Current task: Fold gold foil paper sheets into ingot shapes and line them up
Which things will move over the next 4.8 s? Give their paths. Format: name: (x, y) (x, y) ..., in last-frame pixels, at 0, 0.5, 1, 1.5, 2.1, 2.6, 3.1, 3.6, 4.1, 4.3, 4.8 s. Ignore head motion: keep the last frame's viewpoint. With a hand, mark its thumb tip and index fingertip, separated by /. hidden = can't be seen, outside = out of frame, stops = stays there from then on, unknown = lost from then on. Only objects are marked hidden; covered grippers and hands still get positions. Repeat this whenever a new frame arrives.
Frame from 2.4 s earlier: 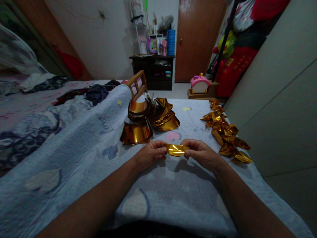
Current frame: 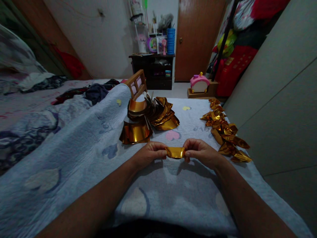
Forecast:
gold foil paper ingot: (176, 153) (176, 153) (175, 153) (176, 149) (182, 139) (200, 123) (227, 129) stops
left hand: (169, 154)/(170, 155) (170, 154)/(171, 154) (169, 153)/(169, 150) (165, 152)/(170, 154) (164, 148)/(169, 134) (164, 151)/(171, 139) (164, 150)/(170, 145) (152, 135)/(146, 125) (150, 133)/(145, 125) (146, 132)/(146, 134) (144, 132)/(142, 135)
right hand: (184, 154)/(185, 152) (183, 154)/(185, 152) (183, 155)/(184, 149) (183, 146)/(184, 146) (186, 144)/(187, 140) (197, 132)/(202, 131) (202, 130)/(201, 129) (200, 131)/(197, 130) (197, 133)/(195, 131) stops

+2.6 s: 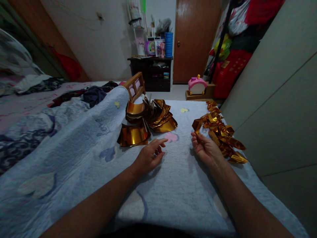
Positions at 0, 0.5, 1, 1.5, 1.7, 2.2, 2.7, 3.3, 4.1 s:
gold foil paper ingot: (198, 126) (223, 131) stops
gold foil paper sheet: (133, 136) (133, 136) (132, 134) (132, 134) (133, 133) (135, 132) (165, 142) (179, 150) (174, 147)
left hand: (162, 153)/(168, 141) (162, 153)/(168, 147) (150, 137)/(144, 127) (148, 135)/(144, 128) (145, 135)/(144, 136) (142, 134)/(140, 137) (162, 149)/(163, 152) (161, 147)/(165, 144) (167, 155)/(170, 140)
right hand: (195, 134)/(199, 133) (199, 132)/(199, 131) (198, 133)/(195, 133) (195, 135)/(193, 133) (195, 135)/(193, 133) (195, 134)/(192, 134) (187, 139)/(181, 139) (184, 143)/(185, 141) (181, 157)/(176, 146)

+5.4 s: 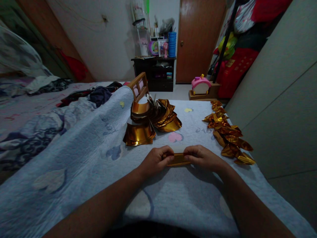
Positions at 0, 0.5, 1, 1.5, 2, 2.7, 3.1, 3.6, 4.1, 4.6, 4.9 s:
left hand: (173, 158)/(173, 159) (170, 152)/(170, 150) (170, 152)/(170, 148) (170, 152)/(171, 151) (171, 153)/(174, 148) (174, 150)/(173, 154) (174, 150)/(173, 151) (174, 149)/(172, 151) (171, 148)/(170, 152) (169, 149)/(168, 153) (168, 149)/(169, 146)
right hand: (187, 158)/(186, 163) (185, 155)/(181, 151) (185, 153)/(181, 148) (183, 151)/(179, 147) (184, 152)/(180, 151) (181, 150)/(182, 152) (181, 150)/(183, 152) (182, 150)/(182, 151) (184, 148)/(185, 151) stops

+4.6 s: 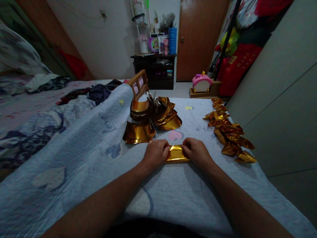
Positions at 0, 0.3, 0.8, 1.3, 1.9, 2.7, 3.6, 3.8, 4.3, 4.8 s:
gold foil paper sheet: (176, 153) (176, 154) (176, 154) (174, 154) (174, 155) (177, 155) (173, 149) (173, 148) (175, 145) (182, 140)
left hand: (169, 148)/(168, 151) (168, 147)/(170, 144) (174, 154)/(174, 155) (173, 161)/(173, 154) (172, 164)/(175, 154) (171, 166)/(175, 155) (172, 154)/(172, 154) (171, 152)/(170, 152) (168, 147)/(167, 149) (165, 143)/(166, 143)
right hand: (184, 147)/(183, 149) (184, 147)/(184, 149) (182, 149)/(179, 152) (176, 155)/(178, 151) (173, 160)/(180, 151) (191, 159)/(188, 145) (174, 154)/(174, 155) (177, 152)/(176, 153) (186, 147)/(183, 137) (192, 140)/(188, 142)

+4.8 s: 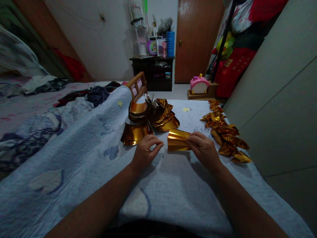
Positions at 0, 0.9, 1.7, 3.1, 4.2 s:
gold foil paper sheet: (179, 141) (174, 145) (174, 151) stops
left hand: (162, 144)/(163, 144) (165, 153)/(172, 150) (168, 156)/(169, 159) (167, 153)/(164, 156) (167, 154)/(164, 155)
right hand: (189, 140)/(185, 143) (183, 151)/(180, 151) (182, 155)/(180, 161) (184, 154)/(181, 156) (184, 154)/(181, 155)

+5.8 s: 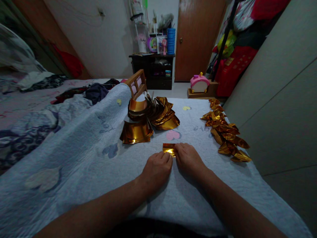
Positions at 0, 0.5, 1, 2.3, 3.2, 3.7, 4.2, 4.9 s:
left hand: (168, 162)/(170, 163) (170, 163)/(175, 157) (171, 165)/(175, 159) (164, 165)/(167, 163) (161, 165)/(164, 163) (170, 155)/(168, 153) (172, 154)/(172, 153) (172, 155)/(171, 156)
right hand: (177, 152)/(175, 154) (183, 151)/(181, 153) (183, 151)/(184, 155) (174, 152)/(175, 152) (189, 153)/(185, 134) (181, 155)/(179, 155) (180, 153)/(178, 154) (184, 148)/(183, 149)

